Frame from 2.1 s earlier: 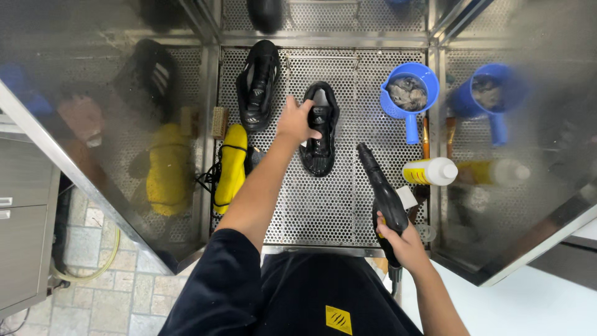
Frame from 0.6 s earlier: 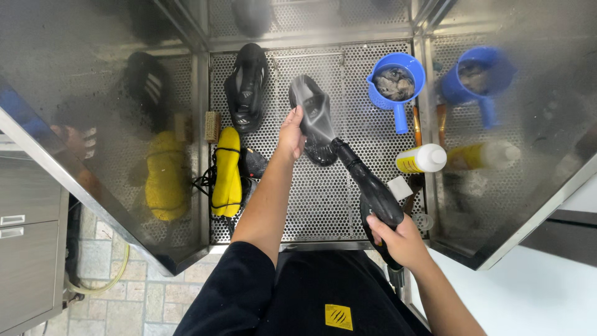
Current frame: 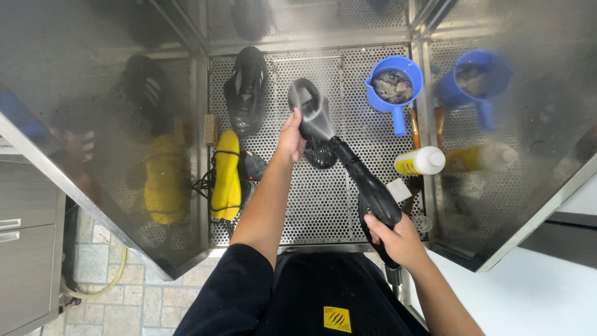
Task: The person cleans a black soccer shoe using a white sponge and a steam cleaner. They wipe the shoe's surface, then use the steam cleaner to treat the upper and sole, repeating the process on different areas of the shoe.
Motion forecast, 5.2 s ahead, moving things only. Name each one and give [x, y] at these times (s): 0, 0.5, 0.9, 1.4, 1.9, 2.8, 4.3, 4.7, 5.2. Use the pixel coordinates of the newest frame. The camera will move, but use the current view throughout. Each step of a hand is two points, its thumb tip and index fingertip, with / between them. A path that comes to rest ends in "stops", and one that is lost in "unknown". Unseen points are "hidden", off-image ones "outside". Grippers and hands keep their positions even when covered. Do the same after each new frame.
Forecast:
left hand: [296, 108]/[306, 105] [293, 109]/[305, 108] [291, 108]/[305, 108] [286, 110]/[306, 111] [290, 110]/[303, 113] [313, 110]/[312, 111] [303, 109]/[309, 115] stops

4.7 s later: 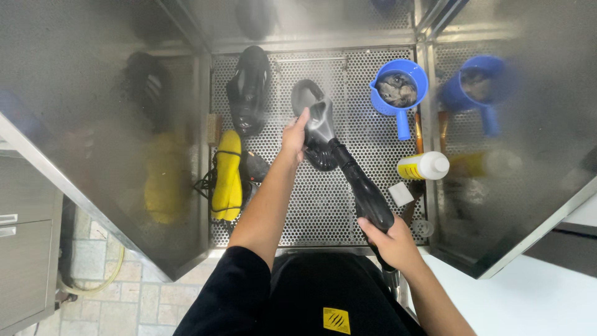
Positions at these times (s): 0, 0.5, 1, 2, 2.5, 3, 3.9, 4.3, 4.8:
black soccer shoe with white stripes: [316, 125] [317, 125] [317, 125] [316, 125] [314, 124] [319, 129] [308, 112] [312, 95] [317, 117]
black steam cleaner gun: [369, 199] [367, 199] [366, 198] [380, 202] [387, 209] [398, 213] [397, 217] [390, 214] [389, 212]
left hand: [306, 109]/[309, 115] [305, 110]/[311, 115] [296, 110]/[300, 117] [308, 117]/[314, 114] [325, 145]/[314, 137] [340, 199]/[343, 186] [293, 91]/[313, 92] [263, 101]/[293, 93] [268, 118]/[287, 124]
right hand: [361, 222]/[365, 228] [358, 222]/[363, 228] [357, 221]/[362, 225] [371, 226]/[371, 224] [379, 234]/[380, 232] [388, 237]/[390, 235] [386, 241]/[390, 238] [381, 238]/[385, 235] [381, 238]/[384, 234]

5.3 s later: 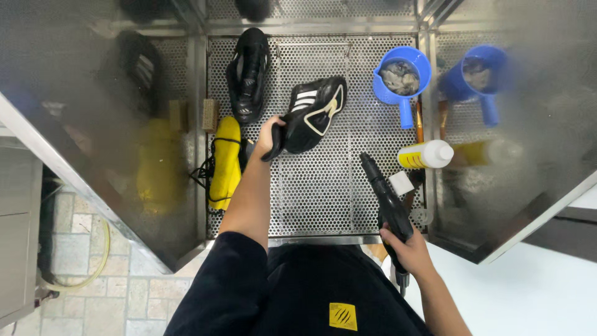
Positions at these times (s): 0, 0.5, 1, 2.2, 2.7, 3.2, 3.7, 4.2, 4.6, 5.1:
black soccer shoe with white stripes: [312, 114] [325, 122] [321, 95] [321, 94] [325, 97] [319, 91] [320, 99] [320, 99] [319, 104] [311, 124]
black steam cleaner gun: [391, 208] [358, 201] [350, 202] [361, 199] [385, 195] [404, 185] [390, 169] [389, 160] [383, 169] [385, 186]
left hand: [283, 116]/[287, 119] [288, 163]/[295, 141] [293, 129]/[290, 117] [290, 132]/[287, 122] [301, 140]/[299, 107] [299, 135]/[286, 93] [297, 139]/[288, 101] [296, 142]/[284, 100] [295, 146]/[291, 112] [299, 166]/[297, 145]
right hand: [383, 233]/[386, 228] [367, 233]/[371, 231] [357, 227]/[361, 223] [351, 222]/[354, 218] [371, 224]/[373, 221] [376, 222]/[378, 221] [363, 207]/[369, 213] [364, 202]/[367, 208] [372, 206]/[374, 201] [381, 219]/[383, 212]

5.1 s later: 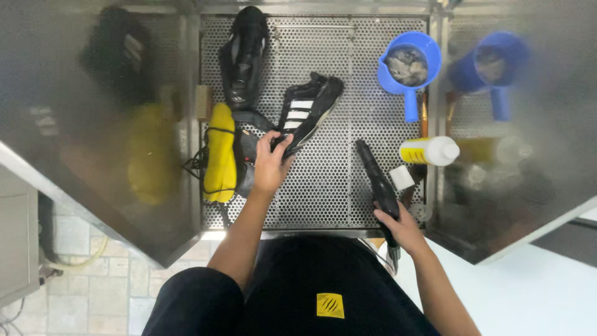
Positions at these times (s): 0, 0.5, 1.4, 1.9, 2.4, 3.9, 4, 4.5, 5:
black soccer shoe with white stripes: [307, 112] [303, 128] [305, 128] [303, 124] [306, 127] [305, 120] [300, 121] [303, 127] [319, 123]
black steam cleaner gun: [382, 191] [360, 192] stops
white sponge: [401, 177] [401, 174] [314, 127] [298, 146] [325, 115] [318, 148] [327, 137] [323, 150] [340, 139]
left hand: [295, 157]/[292, 135] [282, 170]/[281, 151] [286, 172]/[276, 135] [287, 172]/[274, 136] [282, 174]/[277, 138] [313, 156]/[293, 133] [319, 153]/[290, 133] [329, 153]/[316, 121] [344, 166]/[338, 135]
right hand: [381, 211]/[382, 204] [395, 183]/[402, 171] [322, 139]/[316, 129] [300, 154]/[296, 144] [330, 119]/[329, 109] [328, 150]/[331, 135] [338, 141]/[339, 127] [329, 156]/[333, 140] [345, 150]/[349, 140]

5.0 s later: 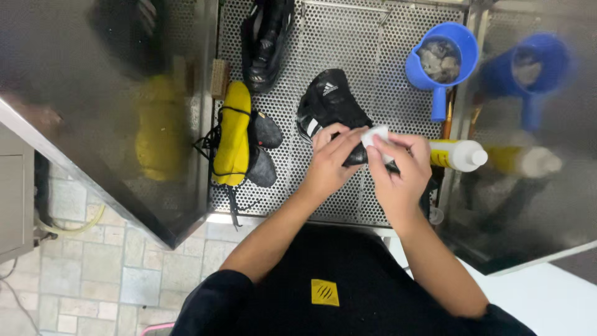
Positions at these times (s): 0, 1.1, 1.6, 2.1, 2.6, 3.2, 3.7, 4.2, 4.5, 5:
black soccer shoe with white stripes: [341, 119] [328, 110] [332, 114] [333, 112] [349, 105] [311, 119] [316, 120] [319, 112] [316, 112] [325, 110]
white sponge: [377, 141] [362, 130] [364, 137] [363, 132] [405, 101] [358, 118] [335, 125] [334, 120] [353, 120] [366, 124]
left hand: [361, 167]/[360, 135] [355, 147]/[351, 109] [353, 151]/[354, 115] [356, 147]/[354, 103] [331, 131]/[313, 84] [304, 146]/[281, 105] [295, 153]/[275, 106] [310, 148]/[282, 106] [323, 137]/[290, 82] [283, 118]/[271, 102]
right hand: [368, 151]/[375, 142] [362, 142]/[364, 129] [361, 151]/[357, 139] [360, 142]/[360, 129] [396, 111]/[405, 97] [349, 124]/[356, 114] [331, 130]/[332, 120] [333, 128]/[336, 118] [355, 129]/[357, 117] [359, 133]/[367, 120]

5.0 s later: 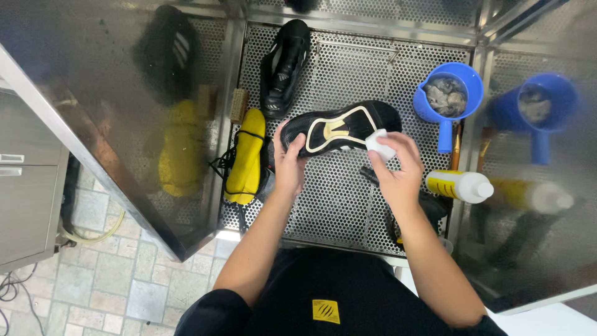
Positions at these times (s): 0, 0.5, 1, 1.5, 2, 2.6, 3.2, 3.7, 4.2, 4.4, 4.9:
black soccer shoe with white stripes: [340, 130] [348, 152] [347, 150] [347, 153] [349, 152] [352, 144] stops
white sponge: [380, 145] [386, 141] [371, 153] [369, 157] [377, 151] [355, 155] [358, 156] [347, 162] [355, 157] [358, 157] [384, 198]
left hand: [300, 137]/[289, 122] [319, 151]/[311, 130] [329, 167]/[321, 152] [327, 173]/[320, 173] [333, 160]/[320, 143] [335, 147]/[324, 139] [339, 151]/[326, 143] [340, 151]/[326, 143] [341, 152]/[326, 142] [341, 151]/[327, 142] [349, 157]/[348, 141]
right hand: [372, 154]/[380, 141] [376, 144]/[382, 121] [352, 164]/[360, 136] [351, 167]/[359, 139] [366, 154]/[377, 140] [348, 158]/[354, 153] [351, 158]/[358, 154] [344, 161]/[351, 160] [349, 157]/[356, 157] [349, 157]/[357, 157] [381, 193]/[386, 187]

